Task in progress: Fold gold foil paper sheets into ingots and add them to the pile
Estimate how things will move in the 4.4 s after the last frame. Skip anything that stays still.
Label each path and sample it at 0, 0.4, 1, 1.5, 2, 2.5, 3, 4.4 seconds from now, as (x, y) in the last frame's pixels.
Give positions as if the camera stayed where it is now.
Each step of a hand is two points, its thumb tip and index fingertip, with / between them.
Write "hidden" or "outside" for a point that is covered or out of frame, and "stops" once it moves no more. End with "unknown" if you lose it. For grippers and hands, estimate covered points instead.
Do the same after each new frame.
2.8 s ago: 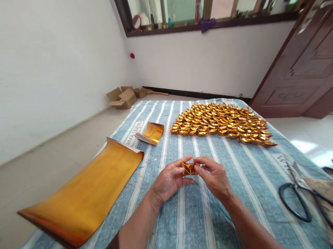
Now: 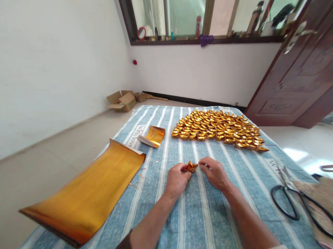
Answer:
gold foil ingot: (191, 167) (189, 165) (190, 166) (193, 166) (208, 145) (212, 138) stops
left hand: (190, 175)/(192, 170) (185, 170)/(187, 169) (190, 171)/(192, 165) (189, 170)/(196, 167) (188, 168)/(190, 162) (188, 169)/(191, 165) (188, 170)/(192, 168) (189, 171)/(192, 170)
right hand: (201, 165)/(197, 167) (199, 164)/(197, 165) (196, 166)/(193, 163) (197, 165)/(193, 165) (212, 147)/(208, 148) (210, 138)/(210, 134) (215, 141)/(214, 138) (212, 140)/(210, 140)

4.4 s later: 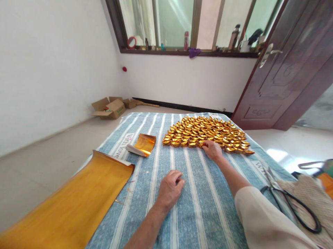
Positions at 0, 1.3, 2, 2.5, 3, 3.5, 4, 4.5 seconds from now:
small gold foil sheet: (144, 145) (144, 145) (144, 145) (142, 145) (147, 154) (192, 181) (185, 180) (185, 170)
left hand: (182, 181)/(185, 179) (182, 183)/(185, 181) (169, 160)/(164, 153) (164, 156)/(157, 150) (171, 169)/(165, 164) (202, 214)/(202, 201) (171, 174)/(173, 169) (172, 168)/(174, 166)
right hand: (204, 146)/(202, 146) (202, 160)/(201, 161) (200, 164)/(200, 167) (200, 163)/(200, 167) (201, 163)/(200, 167) (196, 165)/(202, 178) (196, 175)/(200, 181) (197, 168)/(198, 170)

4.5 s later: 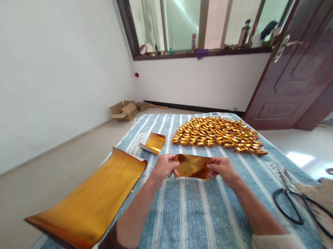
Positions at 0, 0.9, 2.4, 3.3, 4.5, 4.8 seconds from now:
small gold foil sheet: (193, 167) (194, 175) (191, 173) stops
left hand: (180, 163)/(183, 162) (182, 184)/(184, 187) (205, 215)/(199, 185) (204, 213)/(199, 185) stops
right hand: (205, 165)/(206, 167) (210, 182)/(208, 184) (207, 175)/(205, 177) (207, 175)/(205, 177) (203, 175)/(205, 177) (199, 178)/(206, 179)

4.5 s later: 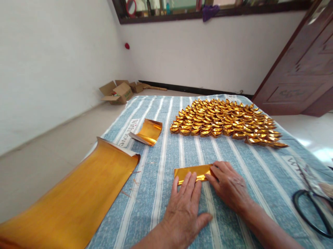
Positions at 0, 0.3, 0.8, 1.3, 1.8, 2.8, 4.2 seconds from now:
left hand: (207, 215)/(202, 183) (207, 214)/(202, 181) (207, 213)/(201, 182) (206, 204)/(200, 179) (207, 201)/(202, 177) (184, 195)/(185, 184) (199, 184)/(202, 178)
right hand: (208, 172)/(209, 174) (203, 175)/(210, 176) (205, 176)/(209, 170) (217, 173)/(215, 163) (203, 168)/(202, 170) (201, 172)/(203, 173) (203, 174)/(203, 178)

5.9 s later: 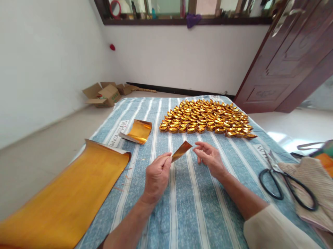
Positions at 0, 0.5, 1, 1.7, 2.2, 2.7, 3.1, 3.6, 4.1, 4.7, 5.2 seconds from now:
small gold foil sheet: (181, 151) (180, 166) (181, 170) (186, 163) (188, 161) (189, 163) (188, 163) (190, 161) stops
left hand: (170, 159)/(174, 157) (177, 159)/(178, 165) (178, 163)/(178, 169) (176, 162)/(184, 165) (174, 166)/(176, 164) (176, 168)/(180, 169) (179, 173)/(181, 174) (180, 174)/(182, 174) (172, 177)/(181, 171) (176, 173)/(181, 172) (177, 169)/(179, 172)
right hand: (195, 151)/(194, 145) (185, 163)/(187, 168) (190, 158)/(187, 155) (194, 156)/(196, 156) (196, 155)/(199, 146) (199, 157)/(200, 147) (198, 157)/(198, 154) (180, 177)/(182, 180) (179, 176)/(181, 178) (182, 173)/(182, 177) (183, 170)/(184, 177)

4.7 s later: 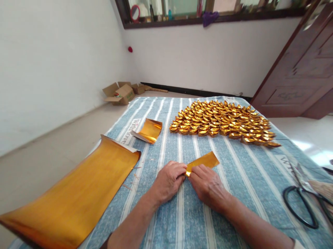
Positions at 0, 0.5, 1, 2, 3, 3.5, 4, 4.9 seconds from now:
left hand: (185, 176)/(190, 176) (186, 173)/(188, 175) (187, 170)/(188, 174) (186, 168)/(186, 172) (194, 187)/(195, 176) stops
right hand: (191, 177)/(191, 182) (193, 174)/(193, 181) (194, 173)/(197, 181) (195, 169)/(199, 179) (195, 168)/(198, 179) stops

